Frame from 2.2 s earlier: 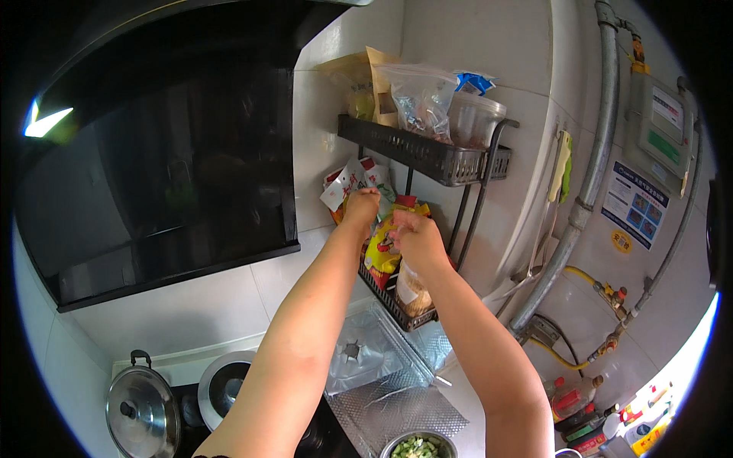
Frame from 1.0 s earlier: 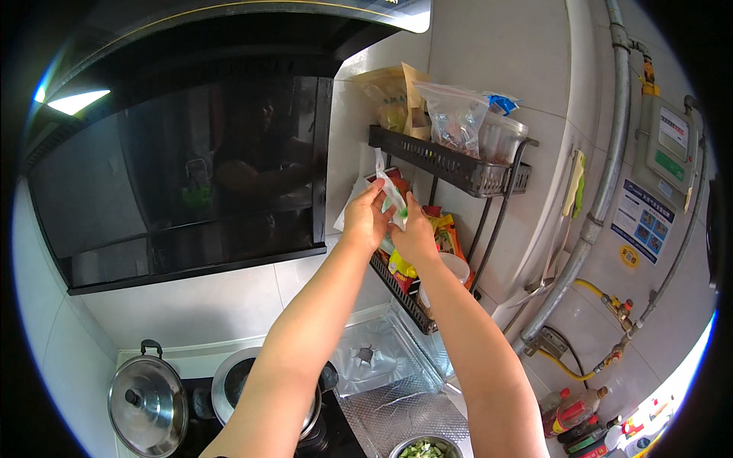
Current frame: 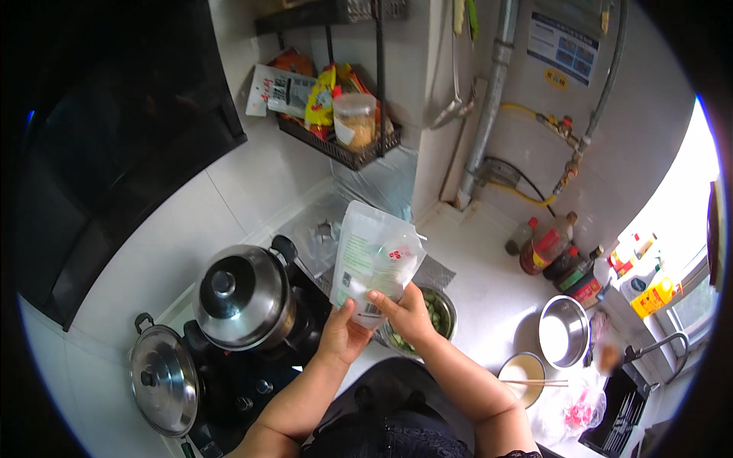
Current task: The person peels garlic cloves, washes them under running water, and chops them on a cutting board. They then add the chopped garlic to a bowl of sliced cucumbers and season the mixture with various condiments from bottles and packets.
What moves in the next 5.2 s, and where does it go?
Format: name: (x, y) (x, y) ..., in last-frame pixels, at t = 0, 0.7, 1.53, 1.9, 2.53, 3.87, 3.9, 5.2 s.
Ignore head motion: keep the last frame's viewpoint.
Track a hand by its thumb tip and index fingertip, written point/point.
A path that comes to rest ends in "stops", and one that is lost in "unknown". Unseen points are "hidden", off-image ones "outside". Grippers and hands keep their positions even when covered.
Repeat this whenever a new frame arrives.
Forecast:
white seasoning pouch: (374, 263) (368, 312) (384, 317) (386, 317) (393, 306) (387, 318) (387, 318) (394, 308)
left hand: (348, 302)/(364, 282) (352, 336)/(336, 324) (369, 335)/(351, 324) (371, 338)/(353, 326) (379, 327)/(360, 315) (373, 337)/(355, 326) (373, 338)/(355, 328) (380, 331)/(363, 320)
right hand: (369, 296)/(380, 270) (437, 338)/(438, 338) (450, 342)/(447, 344) stops

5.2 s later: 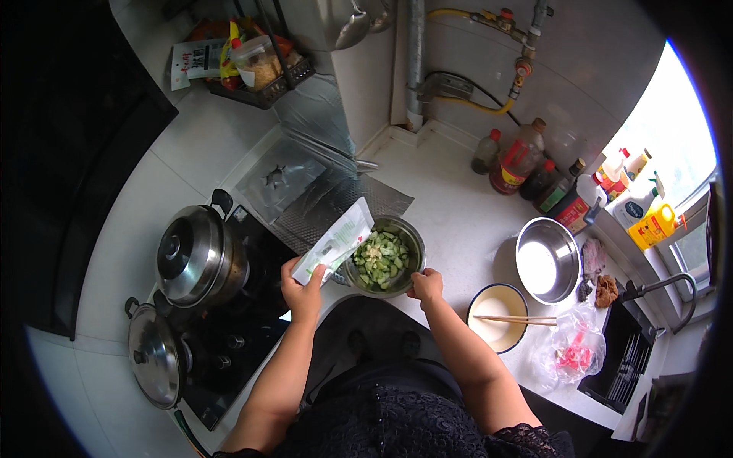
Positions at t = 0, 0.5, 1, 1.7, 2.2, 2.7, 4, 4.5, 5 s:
white seasoning pouch: (334, 242) (334, 259) (339, 242) (336, 265) (327, 232) (241, 146) (206, 35) (215, 47) (208, 49)
left hand: (322, 267)/(304, 258) (325, 281)/(304, 272) (329, 266)/(308, 257) (328, 290)/(308, 285) (324, 265)/(326, 250) (240, 194)/(268, 177) (207, 50)/(204, 54) (226, 58)/(220, 67) (208, 72)/(201, 78)
right hand: (415, 275)/(414, 276) (415, 275)/(414, 277) (414, 275)/(413, 276) (411, 277)/(414, 276) (381, 240)/(385, 226) (266, 145)/(276, 159) (223, 96)/(229, 79) (224, 35)/(222, 25) (225, 34)/(226, 19)

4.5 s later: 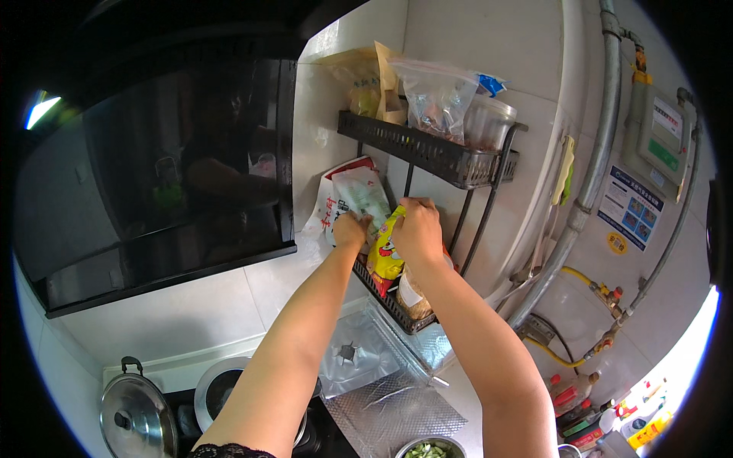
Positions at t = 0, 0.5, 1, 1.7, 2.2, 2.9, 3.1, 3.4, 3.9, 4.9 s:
yellow and red seasoning packet: (386, 250) (387, 244) (375, 271) (422, 445) (394, 454) (390, 452) (393, 454) (399, 457) outside outside
left hand: (369, 219)/(357, 223) (349, 228)/(337, 226) (364, 305)/(365, 347) outside/(399, 451) outside/(367, 453) outside/(362, 453) outside/(364, 454) outside/(370, 457) outside outside
right hand: (403, 219)/(404, 202) (401, 214)/(406, 192) (408, 244)/(420, 203) (473, 432)/(463, 437) (471, 454)/(464, 456) outside stops

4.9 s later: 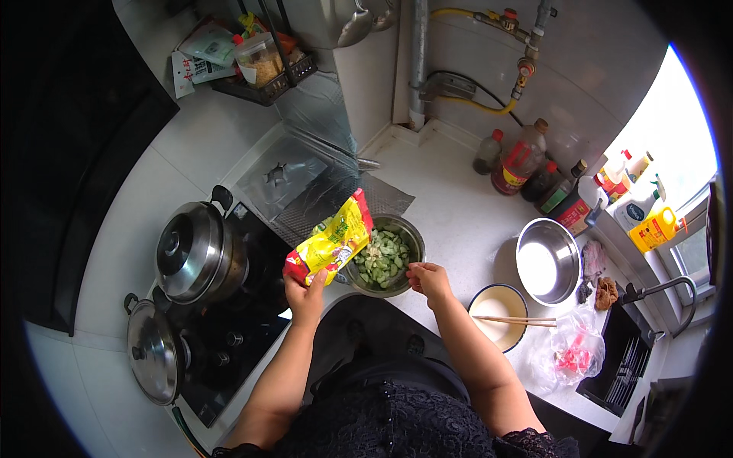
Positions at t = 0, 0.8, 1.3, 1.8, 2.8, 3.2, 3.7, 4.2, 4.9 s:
yellow and red seasoning packet: (332, 242) (319, 249) (326, 204) (193, 84) (232, 58) (229, 56) (223, 50) stops
left hand: (323, 270)/(303, 256) (307, 277)/(322, 269) (315, 253)/(328, 236) (180, 110)/(182, 108) (224, 73)/(223, 71) (220, 70)/(214, 68) (281, 80)/(280, 69) (521, 209)/(520, 202) (508, 214)/(505, 211)
right hand: (411, 265)/(409, 268) (402, 261)/(398, 264) (353, 206)/(352, 220) (213, 59)/(221, 73) (243, 28)/(249, 25) (231, 49)/(234, 44) (301, 109)/(302, 87) (531, 202)/(537, 195) (540, 179)/(546, 176)

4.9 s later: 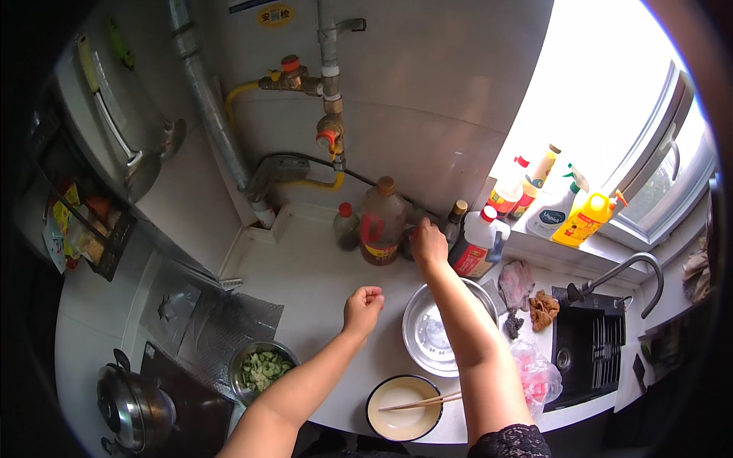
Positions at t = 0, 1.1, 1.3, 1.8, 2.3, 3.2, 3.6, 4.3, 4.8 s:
small dark sauce bottle with red flip cap: (416, 238) (299, 383) (276, 413) (251, 438) (229, 430) (224, 400) stops
left hand: (382, 297)/(380, 292) (328, 395)/(298, 352) (304, 432)/(287, 378) (274, 455)/(258, 407) (242, 451)/(226, 412) (232, 420)/(214, 388) stops
right hand: (415, 235)/(423, 227) (308, 386)/(315, 359) (306, 407)/(279, 388) (270, 430)/(243, 412) (227, 403)/(221, 386) unknown

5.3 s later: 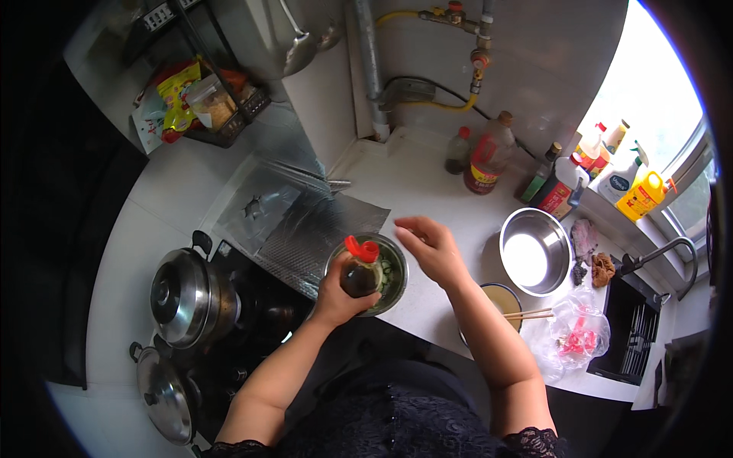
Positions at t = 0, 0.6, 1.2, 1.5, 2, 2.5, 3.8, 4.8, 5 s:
small dark sauce bottle with red flip cap: (361, 274) (471, 220) (500, 203) (507, 198) (516, 192) (516, 183) (513, 178) stops
large dark sauce jug with red label and handle: (561, 188) (561, 188) (561, 188) (561, 188) (561, 188) (561, 188) (559, 193) (612, 237) (466, 360)
left hand: (378, 296)/(354, 252) (473, 250)/(456, 208) (495, 227)/(488, 195) (502, 222)/(496, 188) (513, 212)/(504, 180) (513, 202)/(503, 178) (518, 220)/(513, 217) (472, 248)/(471, 227) (449, 366)/(486, 293)
right hand: (397, 234)/(397, 225) (483, 198)/(478, 197) (507, 193)/(503, 191) (511, 192)/(509, 187) (533, 199)/(530, 195) (564, 212)/(562, 210) (574, 187)/(575, 187) (652, 238)/(650, 221) (506, 356)/(513, 347)

